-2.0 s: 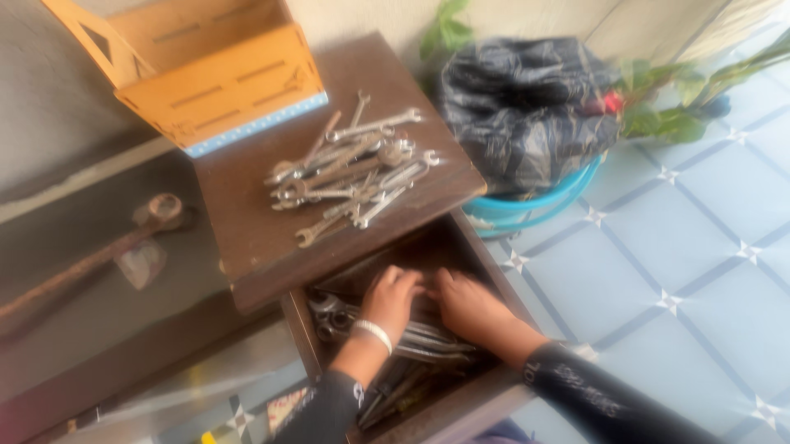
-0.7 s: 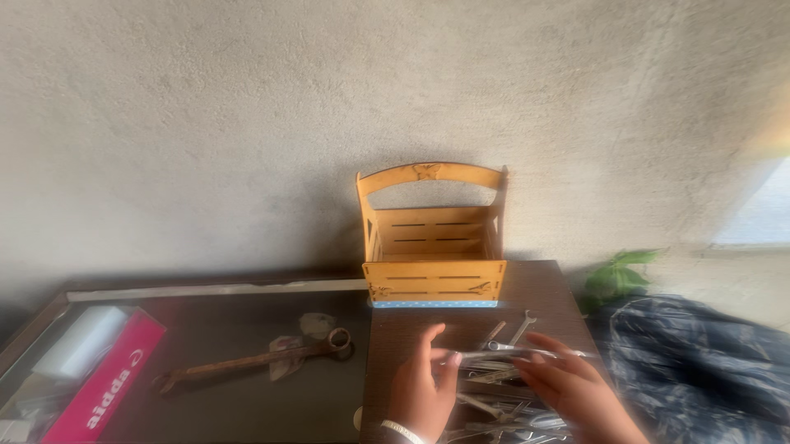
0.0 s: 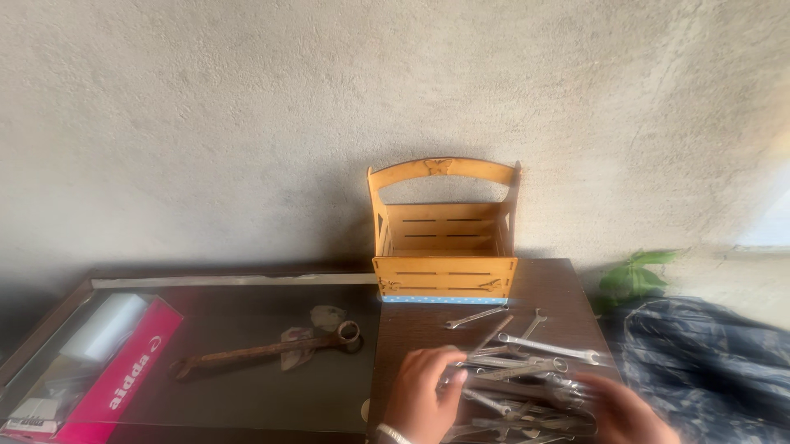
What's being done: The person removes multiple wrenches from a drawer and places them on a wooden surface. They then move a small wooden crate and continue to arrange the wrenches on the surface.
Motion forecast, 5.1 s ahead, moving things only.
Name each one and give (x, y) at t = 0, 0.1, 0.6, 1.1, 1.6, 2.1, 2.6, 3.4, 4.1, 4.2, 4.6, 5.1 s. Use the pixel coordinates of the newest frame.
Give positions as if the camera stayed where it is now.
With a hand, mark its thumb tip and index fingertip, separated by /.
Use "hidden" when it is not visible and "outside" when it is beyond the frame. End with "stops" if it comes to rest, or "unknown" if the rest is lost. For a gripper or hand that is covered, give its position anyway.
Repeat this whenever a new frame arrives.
bunch of steel wrenches: (518, 380) (523, 386) (510, 385) (505, 391) (506, 384) (501, 380) (512, 381) stops
large silver combination wrench: hidden hidden hidden hidden (464, 372) (464, 372) (464, 372) (464, 372) (464, 372) (464, 372) (467, 362) outside
left hand: (463, 373)/(461, 356) (466, 387)/(463, 364) (456, 369)/(454, 353) (458, 360)/(444, 357) (433, 348)/(422, 349) (402, 342)/(403, 347) (432, 342)/(422, 338) (416, 347)/(419, 344) (416, 346)/(410, 337) (430, 350)/(418, 347) (470, 369)/(456, 364) outside
right hand: (580, 388)/(582, 371) (592, 398)/(595, 381) (566, 411)/(569, 386) (567, 402)/(577, 363) (566, 402)/(581, 365) (557, 421)/(554, 391) (593, 392)/(599, 383) (560, 369)/(552, 355) (541, 371)/(528, 357) (539, 365)/(530, 351) (531, 346)/(524, 315) outside

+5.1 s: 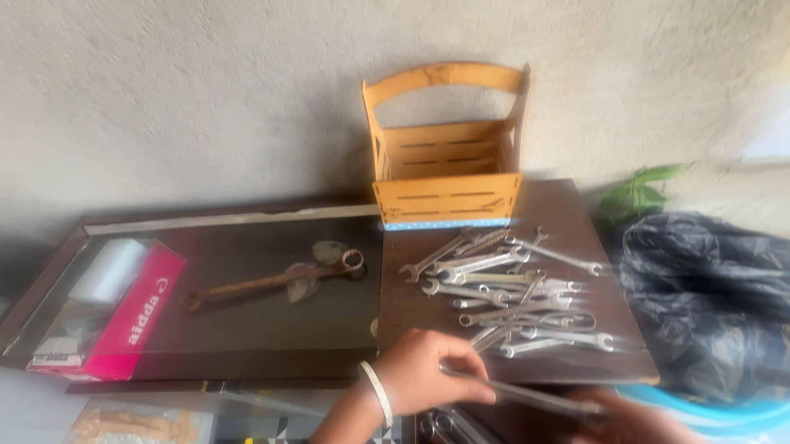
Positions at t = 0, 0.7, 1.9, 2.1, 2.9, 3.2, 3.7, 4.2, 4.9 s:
large silver combination wrench: (525, 395) (510, 384) hidden hidden hidden hidden hidden hidden hidden
left hand: (488, 398)/(478, 379) (474, 388)/(457, 382) (474, 389)/(472, 382) (472, 402)/(479, 385) (506, 374)/(510, 362) (446, 289)/(443, 281) (438, 295)/(444, 289) (443, 291)/(444, 263) (460, 295)/(451, 285)
right hand: (586, 422)/(576, 392) (564, 386)/(555, 377) (559, 376)/(557, 371) (558, 380)/(555, 373) (547, 366)/(548, 370) (585, 285)/(585, 274) (546, 284)/(549, 272) (541, 299)/(549, 276) (543, 301)/(544, 280)

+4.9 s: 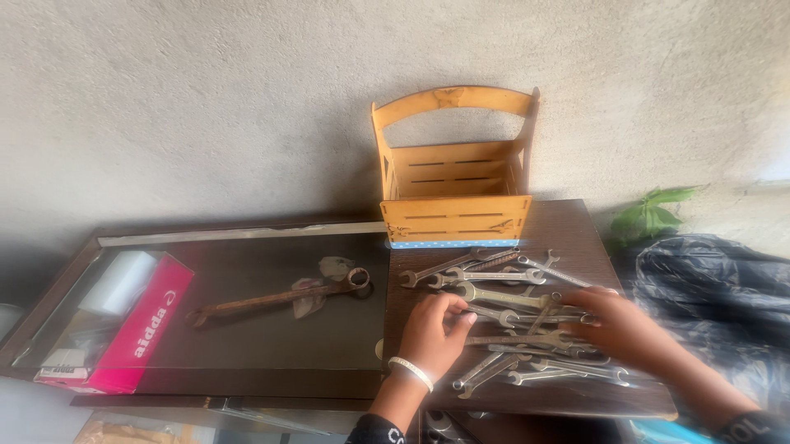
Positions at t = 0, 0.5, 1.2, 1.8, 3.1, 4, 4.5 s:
steel open-ended wrench: (531, 317) (523, 291) (522, 259) (496, 218) (528, 430) (539, 429) (534, 432)
left hand: (472, 318)/(463, 308) (468, 308)/(453, 296) (460, 303)/(452, 291) (466, 304)/(459, 287) (466, 409)/(467, 407) (521, 442)/(522, 425) (522, 409)/(512, 403)
right hand: (560, 327)/(562, 305) (575, 287)/(577, 285) (570, 259)/(565, 252) (542, 217)/(539, 210) (586, 424)/(598, 426) (575, 423)/(572, 423) (575, 419)/(577, 420)

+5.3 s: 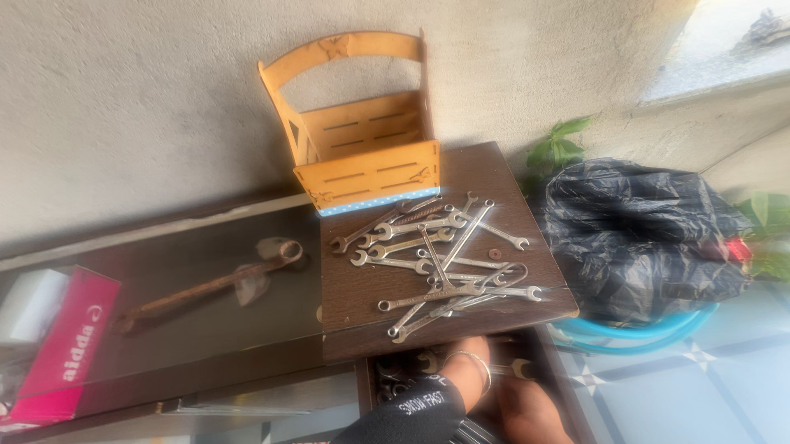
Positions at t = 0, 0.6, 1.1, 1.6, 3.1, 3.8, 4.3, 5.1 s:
steel open-ended wrench: (484, 368) (483, 386) (478, 375) (490, 370) (467, 364) (479, 388) (484, 404) (483, 407)
left hand: (471, 371)/(470, 362) (460, 375)/(469, 364) (444, 381)/(448, 372) (469, 366)/(463, 364) (422, 353)/(426, 352) (432, 376)/(438, 373) (440, 376)/(448, 372) (436, 388)/(444, 375)
right hand: (526, 369)/(526, 368) (511, 347)/(504, 348) (515, 337)/(508, 338) (524, 351)/(519, 349) (496, 363)/(490, 360) (530, 396)/(520, 389) (520, 408)/(520, 396) (528, 443)/(509, 420)

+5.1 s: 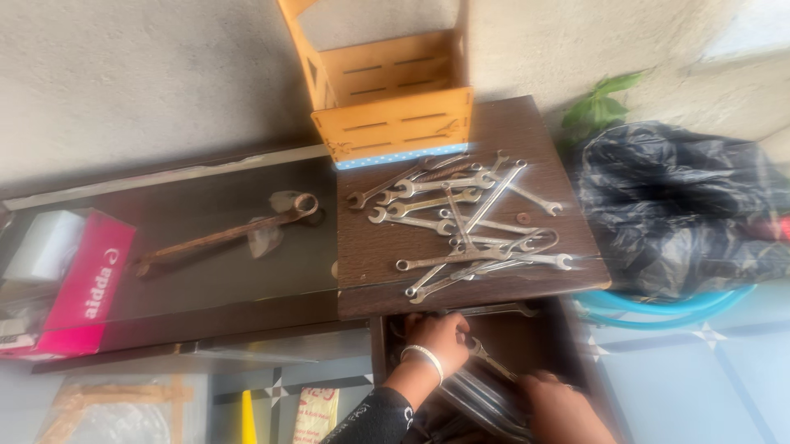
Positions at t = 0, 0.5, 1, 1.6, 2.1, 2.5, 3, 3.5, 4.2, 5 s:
tarnished ring wrench: (452, 259) (452, 259) (452, 259) (452, 259) (452, 259) (452, 259) (460, 262) (462, 265) (486, 242) (470, 241)
left hand: (455, 346)/(463, 334) (471, 346)/(468, 342) (458, 353)/(477, 343) (445, 342)/(472, 339) (463, 355)/(488, 338) (456, 310)/(478, 300) (428, 270)/(426, 257) (371, 254)/(375, 240) (476, 255)/(475, 237) (444, 245)/(462, 226)
right hand: (542, 405)/(524, 382) (543, 405)/(535, 385) (551, 415)/(535, 383) (564, 360)/(531, 335) (534, 384)/(525, 385) (539, 325)/(525, 322) (511, 269)/(508, 241) (502, 271)/(501, 245) (513, 255)/(516, 215) (509, 225)/(490, 197)

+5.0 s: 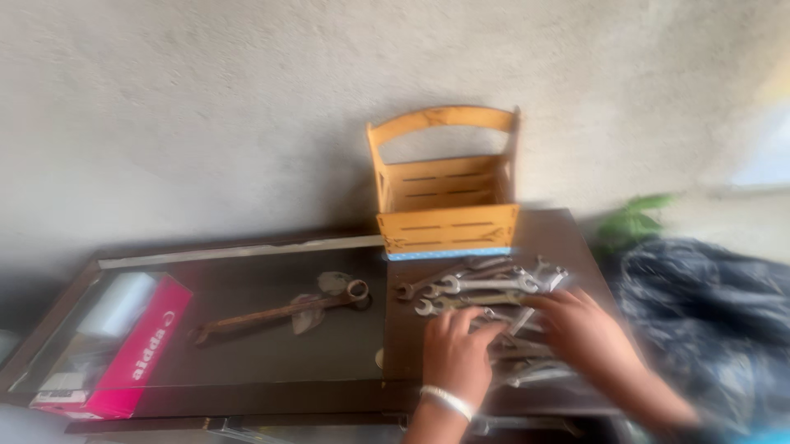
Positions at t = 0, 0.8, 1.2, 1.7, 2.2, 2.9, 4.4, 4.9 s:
slim shiny combination wrench: (531, 308) (541, 274) (558, 286) outside outside outside hidden hidden
tarnished ring wrench: (512, 350) (512, 350) (512, 350) (512, 350) (512, 350) (512, 350) (511, 341) (504, 335)
left hand: (482, 342)/(501, 325) (472, 352)/(490, 309) (470, 348)/(482, 314) (460, 344)/(473, 314) (460, 344)/(473, 317) (463, 346)/(475, 318) (488, 353)/(473, 334) (482, 344)/(466, 329)
right hand: (548, 328)/(528, 298) (566, 297)/(538, 278) (607, 319)/(609, 300) outside outside outside (637, 327)/(614, 328) (601, 380)/(608, 365)

